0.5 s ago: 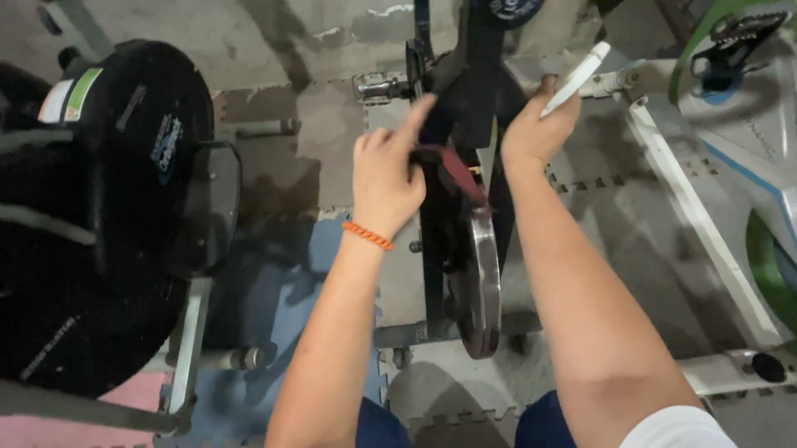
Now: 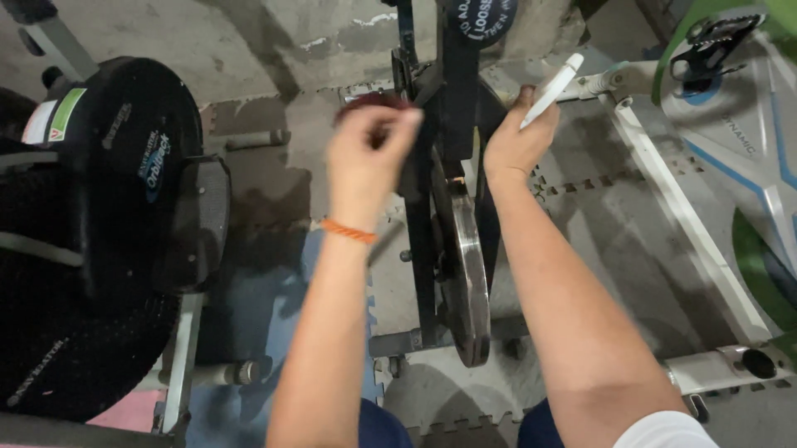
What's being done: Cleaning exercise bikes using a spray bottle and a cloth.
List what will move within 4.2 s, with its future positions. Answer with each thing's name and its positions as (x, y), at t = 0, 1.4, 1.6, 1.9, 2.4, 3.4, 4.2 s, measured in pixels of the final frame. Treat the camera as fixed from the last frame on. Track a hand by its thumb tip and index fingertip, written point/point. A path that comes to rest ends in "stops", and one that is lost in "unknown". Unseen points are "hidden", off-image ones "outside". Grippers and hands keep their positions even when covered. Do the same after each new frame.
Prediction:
dark red cloth: (374, 107) (428, 223) (426, 216) (429, 256) (431, 313) (475, 230) (448, 171)
slim white spray bottle: (552, 91) hidden hidden hidden (550, 77) (548, 78) (532, 84)
left hand: (402, 120)/(398, 120) (425, 220)/(397, 208) (433, 211)/(396, 198) (438, 252)/(409, 233) (440, 314)/(428, 297) (463, 220)/(464, 189) (479, 196)/(465, 157)

